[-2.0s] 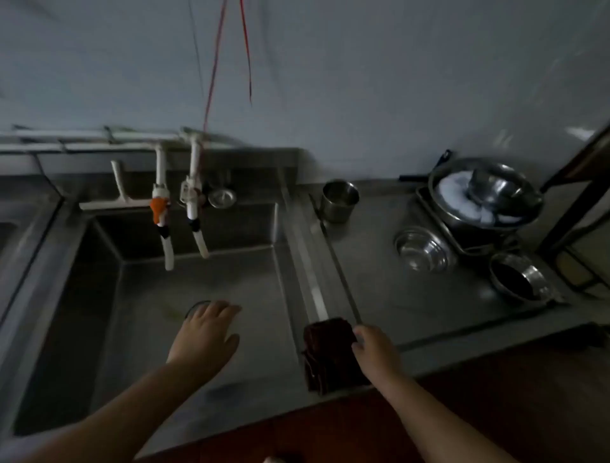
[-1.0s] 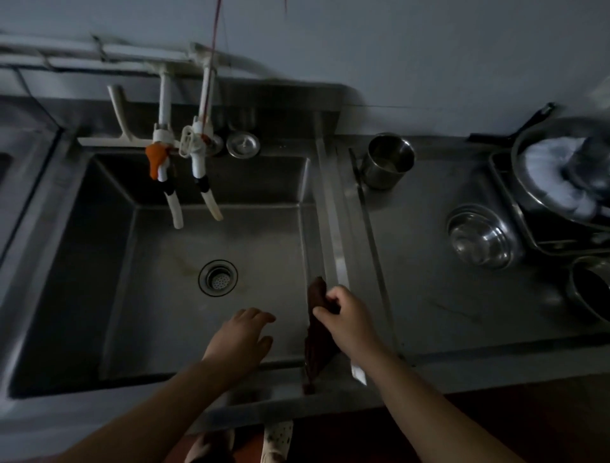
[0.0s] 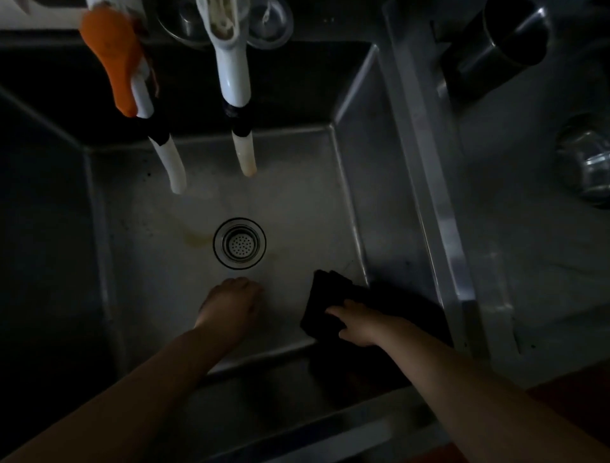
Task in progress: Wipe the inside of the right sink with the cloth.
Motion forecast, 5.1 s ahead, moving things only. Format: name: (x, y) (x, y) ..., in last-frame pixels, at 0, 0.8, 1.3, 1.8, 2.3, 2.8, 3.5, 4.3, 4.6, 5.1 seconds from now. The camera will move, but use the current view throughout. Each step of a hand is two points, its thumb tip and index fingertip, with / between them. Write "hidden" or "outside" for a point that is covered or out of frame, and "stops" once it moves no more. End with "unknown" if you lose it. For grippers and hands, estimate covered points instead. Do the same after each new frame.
dark brown cloth: (331, 305) (330, 239) (316, 171) (297, 154) (298, 232) (292, 208) (242, 169) (296, 308) (262, 294) (261, 312)
left hand: (258, 301)/(262, 284) (266, 283)/(265, 239) (266, 283)/(258, 235) (263, 286)/(245, 237) (257, 290)/(229, 244) (210, 293)/(177, 255) (214, 298)/(176, 256) (204, 295)/(173, 260) (176, 294)/(163, 270) (97, 262)/(77, 214)
right hand: (340, 330)/(325, 307) (315, 259)/(323, 229) (297, 192)/(309, 164) (275, 173)/(280, 142) (285, 261)/(282, 229) (276, 238)/(277, 203) (235, 196)/(225, 168) (310, 340)/(279, 316) (271, 333)/(246, 299) (276, 347)/(244, 322)

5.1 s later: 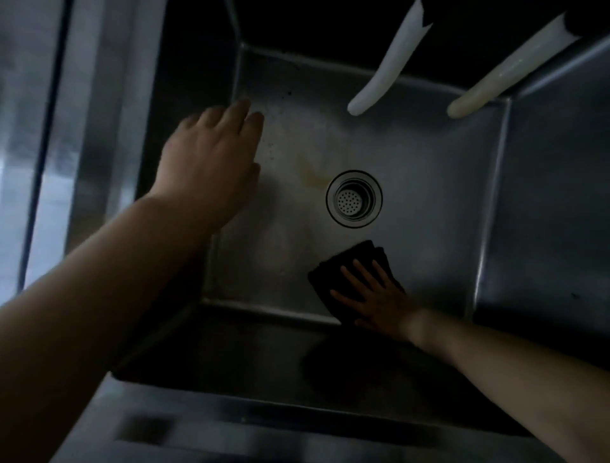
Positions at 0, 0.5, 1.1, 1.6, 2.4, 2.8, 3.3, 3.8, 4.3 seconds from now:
dark brown cloth: (354, 280) (309, 223) (310, 192) (262, 270) (261, 233) (260, 125) (303, 88) (390, 119) (288, 194)
left hand: (254, 163)/(255, 104) (202, 95)/(203, 70) (200, 93)/(203, 86) (189, 70)/(190, 59) (182, 61)/(188, 64) (192, 65)/(200, 66) (189, 67)/(190, 73) (189, 78)/(189, 83) (189, 86)/(188, 89)
right hand: (357, 321)/(334, 282) (296, 258)/(287, 216) (291, 227)/(289, 185) (269, 310)/(248, 292) (250, 269)/(235, 237) (229, 147)/(231, 111) (274, 97)/(281, 62) (357, 125)/(386, 94) (267, 224)/(262, 186)

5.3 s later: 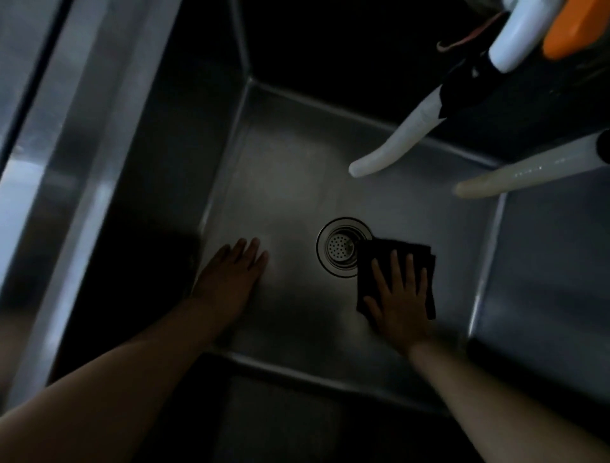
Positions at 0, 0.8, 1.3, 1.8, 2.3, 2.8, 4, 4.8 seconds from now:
dark brown cloth: (396, 277) (352, 229) (361, 246) (362, 246) (365, 244) (363, 249) (343, 195) (470, 194)
left hand: (249, 278)/(267, 245) (263, 280)/(272, 244) (302, 271)/(327, 238) (315, 259)/(330, 238) (316, 258)/(330, 239) (310, 267)/(330, 241) (256, 241)/(256, 200) (267, 259)/(267, 205)
right hand: (365, 294)/(375, 260) (330, 249)/(335, 214) (327, 255)/(332, 239) (337, 264)/(337, 255) (332, 258)/(338, 241) (329, 259)/(330, 243) (312, 212)/(321, 178) (437, 190)/(475, 176)

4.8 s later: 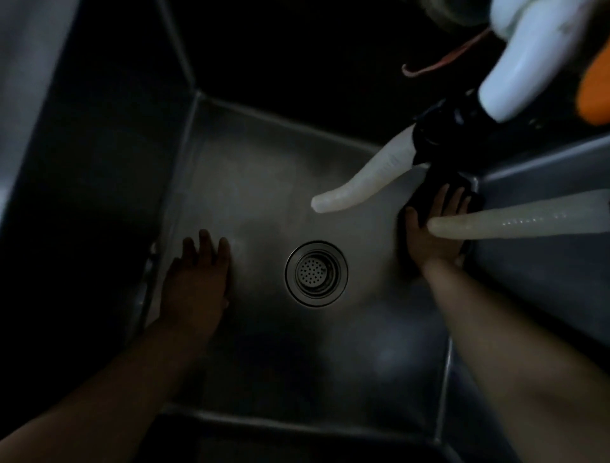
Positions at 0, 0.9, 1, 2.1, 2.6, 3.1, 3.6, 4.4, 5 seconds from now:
dark brown cloth: (441, 210) (237, 176) (275, 183) (294, 207) (226, 283) (236, 324) (288, 346) (397, 366) (189, 353)
left hand: (229, 295)/(226, 234) (224, 290)/(219, 236) (225, 291)/(220, 241) (138, 418)/(143, 356) (147, 408)/(150, 342) (162, 395)/(162, 335) (190, 422)/(202, 351) (153, 405)/(182, 344) (71, 301)/(89, 272)
right hand: (408, 207)/(446, 190) (214, 196)/(209, 158) (251, 202)/(253, 165) (263, 220)/(282, 183) (205, 310)/(202, 267) (208, 353)/(208, 308) (281, 385)/(267, 341) (359, 375)/(386, 338) (166, 403)/(148, 353)

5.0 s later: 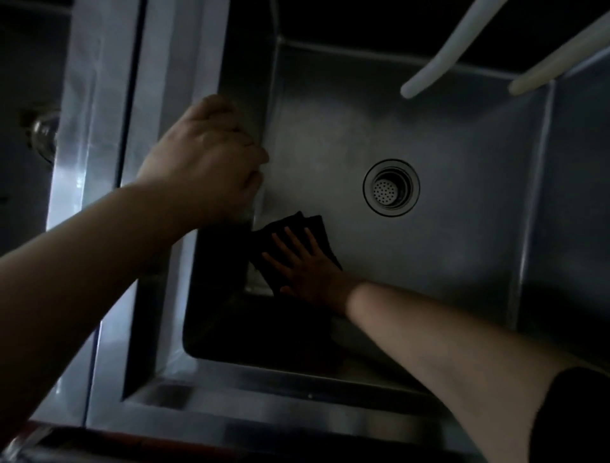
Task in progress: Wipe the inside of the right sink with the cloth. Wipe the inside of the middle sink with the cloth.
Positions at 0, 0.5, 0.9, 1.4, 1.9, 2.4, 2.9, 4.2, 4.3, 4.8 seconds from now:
dark brown cloth: (295, 252) (361, 268) (471, 272) (450, 290) (344, 265) (309, 224) (360, 195) outside outside outside
left hand: (255, 163)/(253, 155) (260, 156)/(239, 172) (265, 158)/(241, 171) (264, 157)/(241, 171) (257, 156)/(237, 171) (257, 162)/(236, 174) (261, 154)/(239, 173) outside outside outside
right hand: (283, 287)/(266, 252) (352, 300)/(337, 266) (431, 277)/(467, 254) (424, 270)/(467, 290) (306, 264)/(352, 253) (279, 249)/(293, 206) (369, 212)/(358, 186) outside outside outside

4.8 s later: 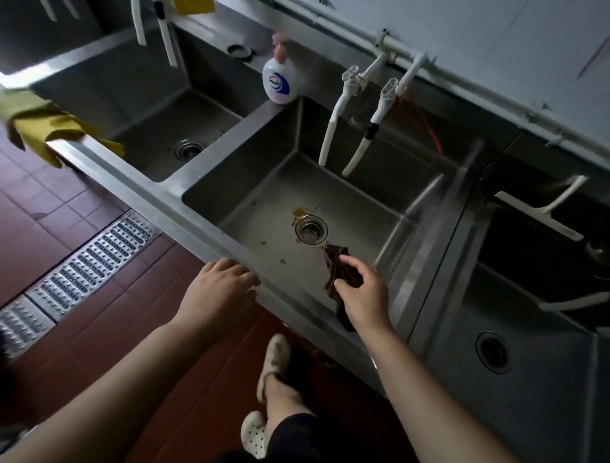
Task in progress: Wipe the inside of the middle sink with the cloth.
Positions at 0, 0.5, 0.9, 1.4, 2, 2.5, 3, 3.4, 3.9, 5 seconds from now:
dark brown cloth: (341, 280) (298, 238) (278, 248) (278, 253) (290, 213) (322, 188) (263, 240) (267, 208) (270, 196) (284, 182)
left hand: (257, 289)/(263, 278) (236, 208)/(236, 211) (236, 193)/(234, 197) (246, 168)/(238, 172) (253, 158)/(245, 165) (251, 160)/(244, 165) (249, 162)/(243, 163) (250, 160)/(244, 164) (250, 158)/(245, 163) (255, 183)/(257, 185)
right hand: (337, 279)/(338, 256) (303, 245)/(298, 242) (290, 255)/(282, 245) (273, 269)/(263, 252) (275, 225)/(284, 203) (301, 190)/(318, 179) (245, 256)/(254, 235) (250, 222)/(252, 203) (250, 204)/(259, 187) (268, 188)/(271, 174)

